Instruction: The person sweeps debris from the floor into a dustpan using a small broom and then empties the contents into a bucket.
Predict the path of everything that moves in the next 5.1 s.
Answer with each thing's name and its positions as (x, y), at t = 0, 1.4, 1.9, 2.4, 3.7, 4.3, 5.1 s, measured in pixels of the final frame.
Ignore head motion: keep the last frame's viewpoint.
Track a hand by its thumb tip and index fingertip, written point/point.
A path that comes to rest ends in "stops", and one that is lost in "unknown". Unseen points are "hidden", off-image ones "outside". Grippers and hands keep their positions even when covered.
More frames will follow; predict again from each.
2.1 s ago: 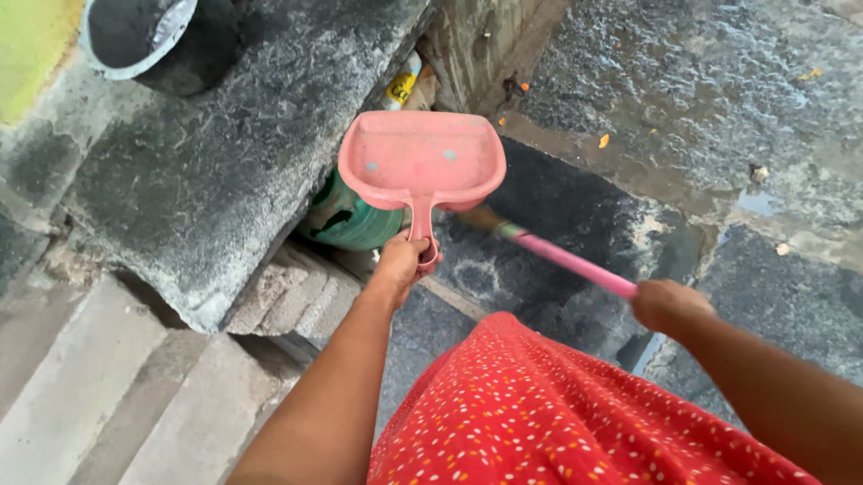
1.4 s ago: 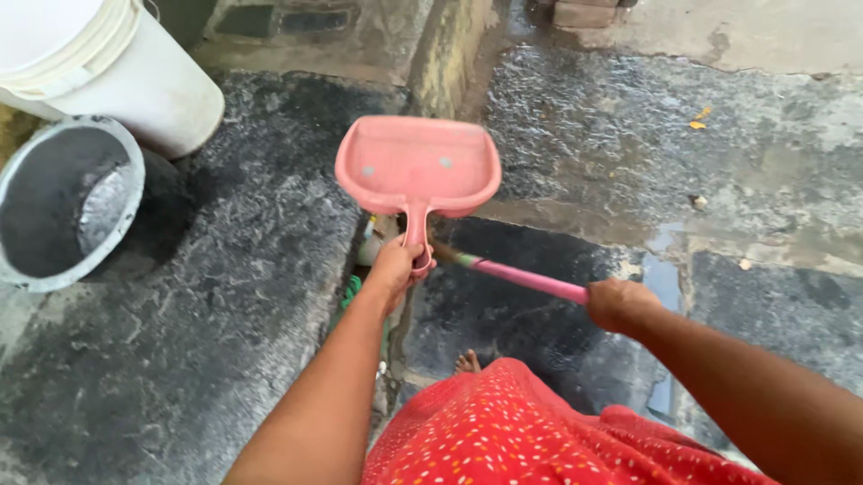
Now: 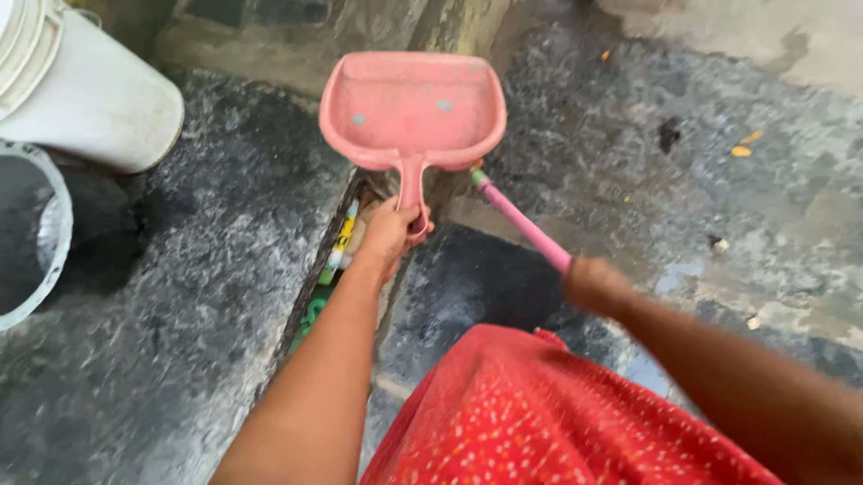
pink plastic dustpan: (413, 119) (446, 120) (477, 108) (494, 101) (562, 101) (552, 118) (631, 150)
small broom with pink handle: (510, 212) (625, 183) (586, 152) (607, 74) (755, 220) (777, 244) (797, 339)
left hand: (418, 204)/(425, 205) (442, 203)/(449, 203) (471, 193)/(477, 192) (487, 182)/(494, 182) (537, 186)/(544, 186) (521, 210)/(530, 210) (568, 246)/(576, 247)
right hand: (575, 275)/(583, 273) (664, 242)/(667, 241) (644, 184)/(650, 183) (649, 126)/(661, 121) (854, 320)/(862, 334) outside (757, 354)/(756, 357)

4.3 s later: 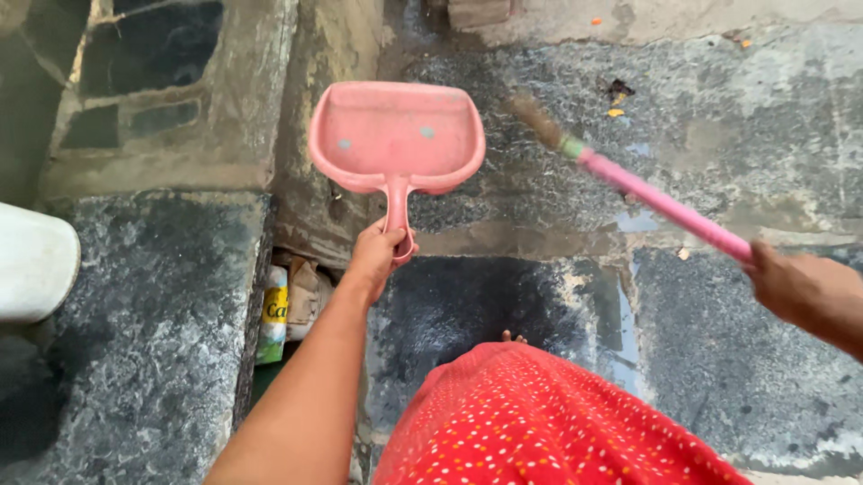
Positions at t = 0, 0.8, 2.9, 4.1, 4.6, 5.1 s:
pink plastic dustpan: (396, 143) (464, 148) (454, 110) (454, 253) (527, 431) outside
small broom with pink handle: (631, 185) (682, 258) (702, 78) (662, 383) outside outside
left hand: (403, 230)/(411, 226) (450, 247)/(458, 246) (447, 191)/(454, 191) (431, 338)/(440, 339) outside outside
right hand: (745, 265)/(764, 271) (658, 282)/(660, 286) (704, 120)/(727, 124) (692, 464)/(683, 479) outside outside

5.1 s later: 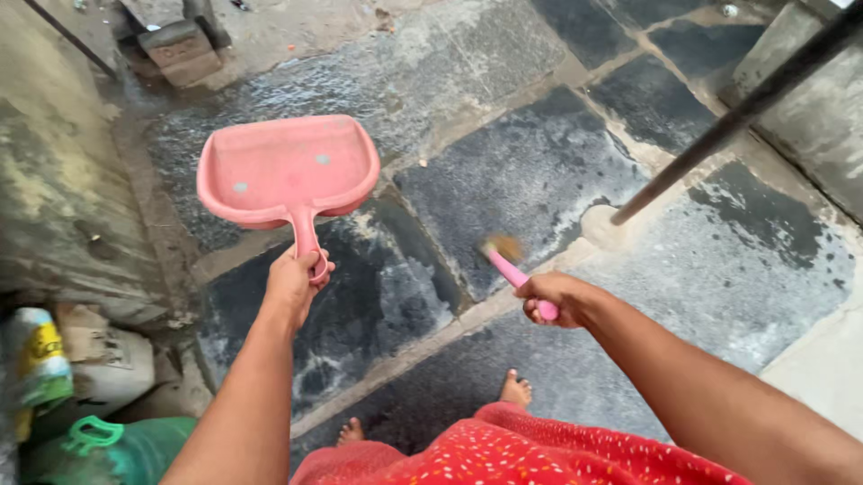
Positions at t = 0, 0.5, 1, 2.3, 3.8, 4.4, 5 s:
pink plastic dustpan: (290, 176) (360, 122) (346, 65) outside outside outside outside
small broom with pink handle: (512, 272) (536, 223) (554, 118) outside (631, 63) outside outside
left hand: (317, 251)/(324, 247) (383, 202)/(390, 200) (380, 137)/(386, 136) outside outside outside outside
right hand: (520, 298)/(525, 296) (620, 240)/(643, 240) (618, 136)/(636, 142) outside (602, 68)/(604, 72) (614, 33)/(623, 38) outside/(640, 4)

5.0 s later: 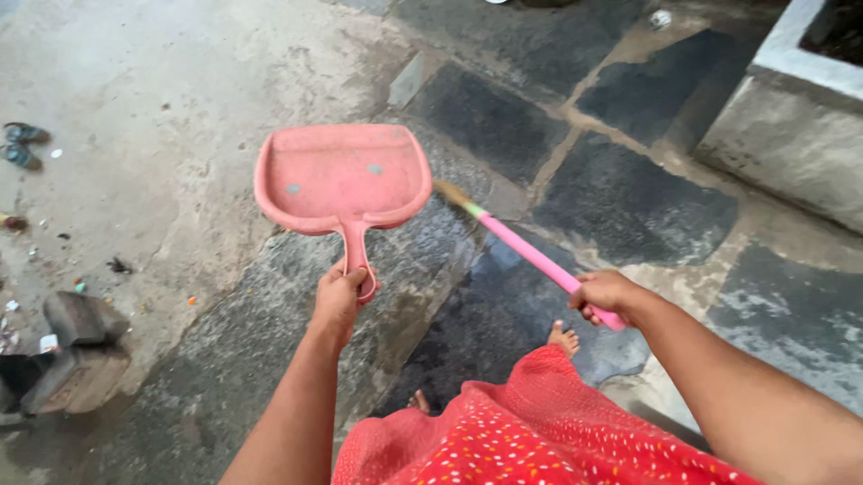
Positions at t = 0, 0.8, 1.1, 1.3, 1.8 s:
pink plastic dustpan: (344, 185) (317, 129) (252, 85) (237, 35) (186, 18)
small broom with pink handle: (522, 247) (491, 178) (483, 118) (420, 105) (412, 49)
left hand: (366, 264)/(374, 262) (358, 202)/(364, 196) (302, 159)/(308, 156) (276, 107)/(282, 104) (225, 85)/(231, 80)
right hand: (573, 302)/(571, 293) (541, 214)/(537, 212) (482, 164)/(486, 163) (427, 134)/(430, 135) (401, 83)/(406, 81)

